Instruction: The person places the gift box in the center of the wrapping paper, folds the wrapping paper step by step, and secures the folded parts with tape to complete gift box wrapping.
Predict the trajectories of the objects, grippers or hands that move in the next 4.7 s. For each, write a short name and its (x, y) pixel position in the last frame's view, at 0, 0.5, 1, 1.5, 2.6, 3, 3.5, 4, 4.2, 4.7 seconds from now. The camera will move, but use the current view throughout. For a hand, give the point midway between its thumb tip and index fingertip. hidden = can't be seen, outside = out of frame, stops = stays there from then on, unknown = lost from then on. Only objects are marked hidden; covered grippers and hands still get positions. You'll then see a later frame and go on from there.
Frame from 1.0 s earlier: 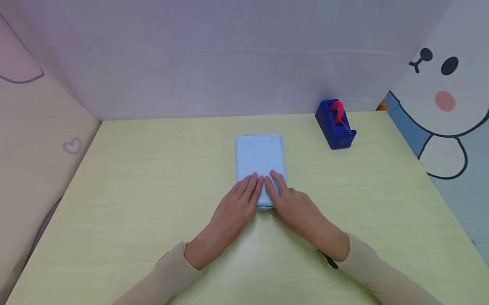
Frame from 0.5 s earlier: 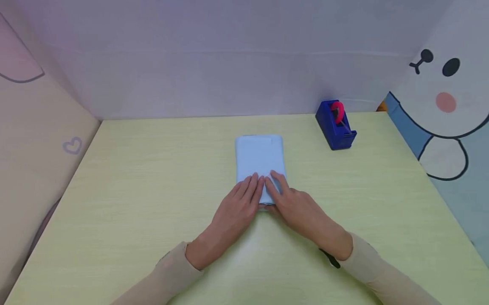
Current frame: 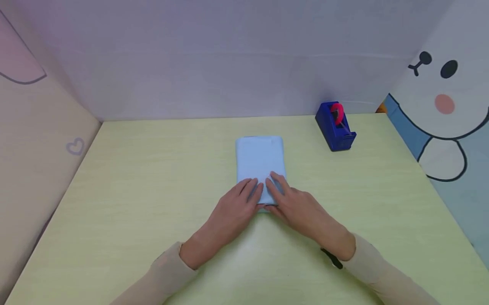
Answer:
left hand: (261, 196) (259, 201) (260, 202) (260, 210) (261, 210) (259, 208) (262, 207) (262, 203) stops
right hand: (266, 196) (267, 204) (268, 203) (268, 204) (264, 202) (265, 204) (269, 204) stops

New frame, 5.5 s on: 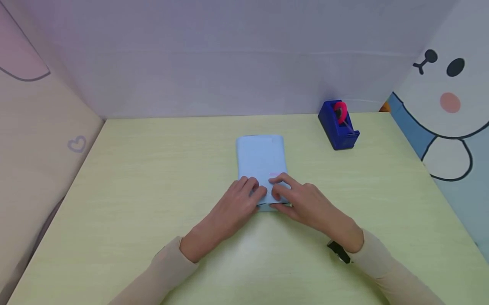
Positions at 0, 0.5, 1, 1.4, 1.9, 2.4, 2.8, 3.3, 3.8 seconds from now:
right hand: (273, 204) (276, 199) (292, 180) (311, 163) (328, 150) (341, 142) (348, 136) (350, 132) (351, 131)

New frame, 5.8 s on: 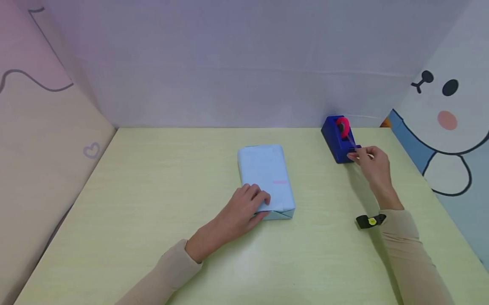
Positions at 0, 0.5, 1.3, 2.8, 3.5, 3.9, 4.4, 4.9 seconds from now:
piece of clear tape: (356, 149) (357, 150) (355, 151) (353, 153) (346, 156) (341, 157) (337, 156) (330, 158)
right hand: (356, 149) (356, 152) (354, 150) (349, 153) (345, 153) (342, 157) (338, 157) (329, 160)

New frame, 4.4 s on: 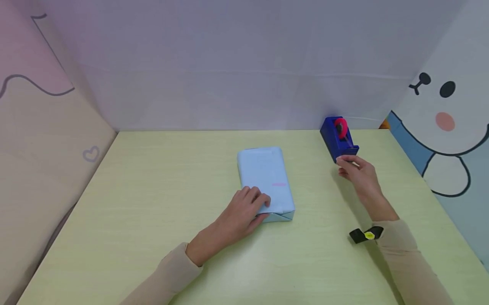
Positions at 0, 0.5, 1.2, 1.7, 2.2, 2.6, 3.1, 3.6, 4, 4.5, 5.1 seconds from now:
piece of clear tape: (336, 158) (330, 160) (310, 166) (295, 174) (285, 188) (276, 201) (271, 208) stops
right hand: (337, 158) (329, 161) (312, 167) (297, 179) (286, 192) (277, 208) (271, 214) stops

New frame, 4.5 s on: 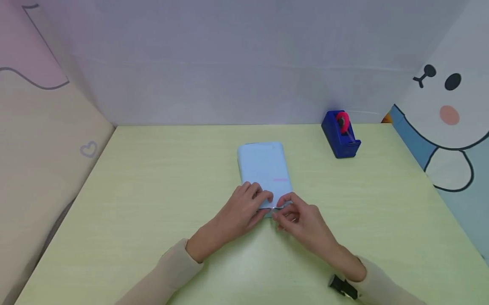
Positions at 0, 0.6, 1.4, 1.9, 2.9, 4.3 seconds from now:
left hand: (268, 205) (269, 206) (269, 205) (267, 205) (266, 206) (253, 191)

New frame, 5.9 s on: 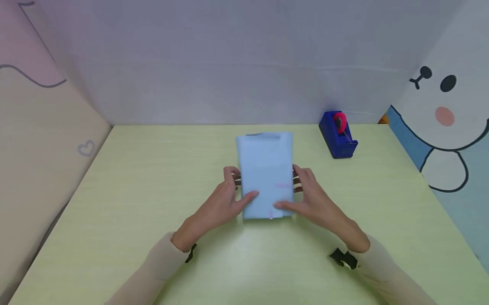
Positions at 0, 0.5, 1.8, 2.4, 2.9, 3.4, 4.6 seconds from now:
left hand: (248, 185) (250, 187) (249, 183) (243, 184) (251, 191) (257, 191) (262, 188)
right hand: (281, 185) (286, 182) (293, 181) (298, 187) (291, 190) (287, 190) (280, 193)

